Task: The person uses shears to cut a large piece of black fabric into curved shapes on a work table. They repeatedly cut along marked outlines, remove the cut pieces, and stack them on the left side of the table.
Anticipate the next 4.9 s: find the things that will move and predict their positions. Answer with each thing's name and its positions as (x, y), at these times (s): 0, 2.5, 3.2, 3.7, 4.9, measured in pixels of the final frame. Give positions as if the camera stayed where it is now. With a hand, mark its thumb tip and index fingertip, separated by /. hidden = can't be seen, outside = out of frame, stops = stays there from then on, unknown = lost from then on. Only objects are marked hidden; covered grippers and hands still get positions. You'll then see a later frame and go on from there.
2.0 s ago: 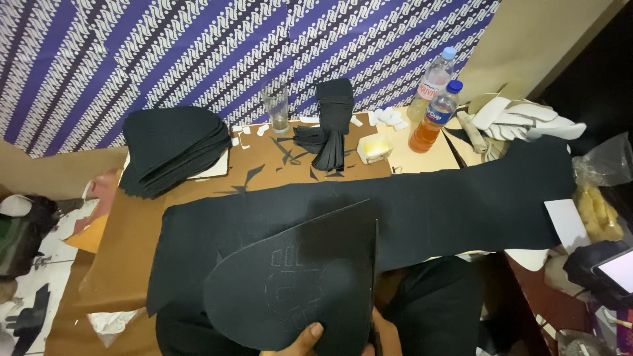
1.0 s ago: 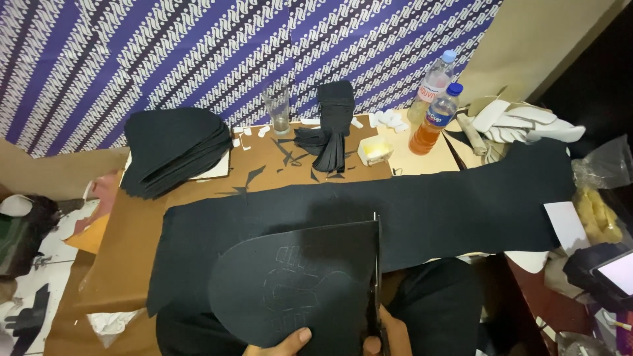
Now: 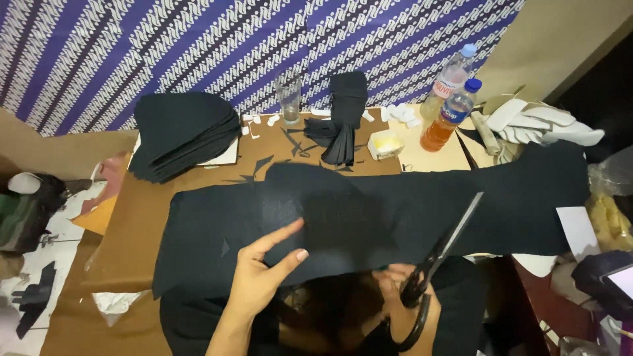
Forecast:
black-handled shears: (431, 265) (372, 251) (374, 239) (382, 238) (382, 237)
curved black fabric piece: (321, 213) (179, 122) stops
left hand: (303, 250)/(300, 222) (201, 129)/(209, 141) (326, 242)/(326, 228) (318, 220)/(314, 201) (295, 226)/(284, 207)
right hand: (387, 277)/(390, 278) (365, 260)/(361, 263) (366, 252)/(377, 245) (374, 247)/(382, 244) (373, 249)/(381, 245)

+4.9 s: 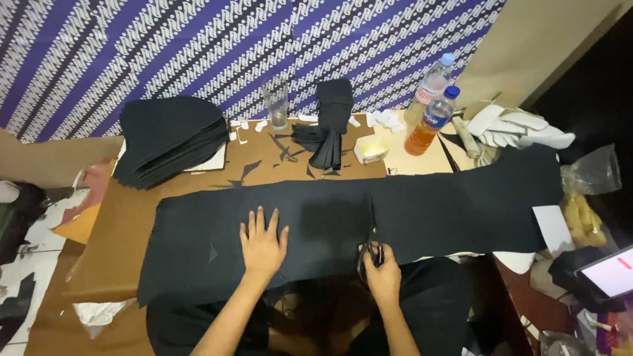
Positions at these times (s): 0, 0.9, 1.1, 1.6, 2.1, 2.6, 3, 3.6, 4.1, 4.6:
black-handled shears: (372, 238) (388, 282) (380, 287) (367, 311) (367, 307) (360, 287) (360, 287) (354, 264) (350, 251) (347, 248)
long black fabric strip: (366, 222) (362, 225) (359, 223) (348, 224) (350, 222) stops
left hand: (286, 229)/(275, 210) (276, 246)/(292, 265) (281, 238)/(279, 251) (307, 255)/(296, 260) (331, 245)/(330, 248) (332, 249)/(322, 260) (331, 249)/(327, 253) (323, 247)/(317, 249) (318, 248)/(317, 252) (318, 247)/(320, 249)
right hand: (364, 250)/(371, 246) (384, 284)/(374, 283) (374, 293)/(364, 294) (361, 324)/(351, 334) (365, 308)/(353, 319) (357, 285)/(352, 313) (352, 287)/(357, 316) (350, 263)/(357, 296) (346, 246)/(353, 282) (341, 249)/(352, 278)

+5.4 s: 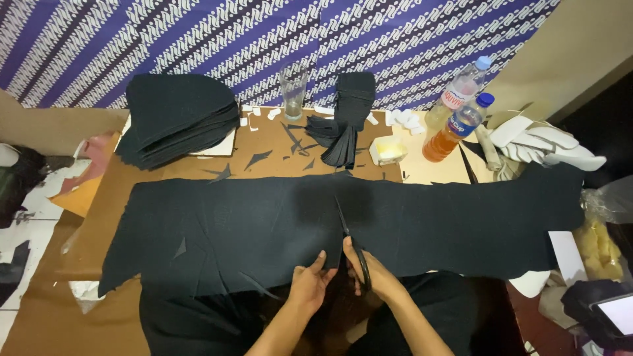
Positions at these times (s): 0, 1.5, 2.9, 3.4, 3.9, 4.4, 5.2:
black-handled shears: (349, 238) (340, 212) (447, 220) (362, 242) (360, 246) (373, 243) (335, 293)
long black fabric strip: (360, 222) (363, 219) (371, 222) (377, 223) stops
shorter black fabric panel: hidden (226, 236) (194, 240) stops
left hand: (323, 252)/(328, 252) (321, 252)/(327, 251) (236, 241)/(232, 236) (253, 224)/(248, 220) (217, 245)/(205, 233) (321, 232)/(314, 248) (311, 239)/(299, 233)
right hand: (343, 236)/(347, 271) (332, 209)/(345, 239) (452, 242)/(468, 214) (362, 263)/(369, 245) (356, 263)/(364, 261) (366, 260)/(367, 251) (328, 296)/(321, 320)

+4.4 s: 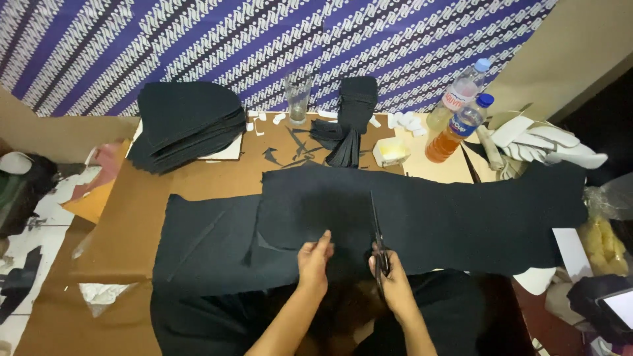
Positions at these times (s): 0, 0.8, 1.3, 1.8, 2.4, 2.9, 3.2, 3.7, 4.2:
black-handled shears: (379, 242) (342, 291) (341, 283) (340, 281) (340, 269) (334, 248) (334, 239) (332, 229) (329, 221)
left hand: (327, 232)/(320, 248) (318, 239)/(306, 234) (317, 244)/(303, 251) (311, 243)/(298, 254) (303, 236)/(296, 238) (303, 242)/(301, 255) (305, 244)/(300, 262) (306, 246)/(311, 250) (305, 247)/(312, 252)
right hand: (372, 259)/(373, 250) (336, 294)/(329, 318) (335, 285)/(329, 311) (334, 278)/(333, 313) (331, 268)/(338, 300) (329, 247)/(335, 281) (331, 233)/(331, 269) (326, 225)/(337, 261) (322, 216)/(319, 254)

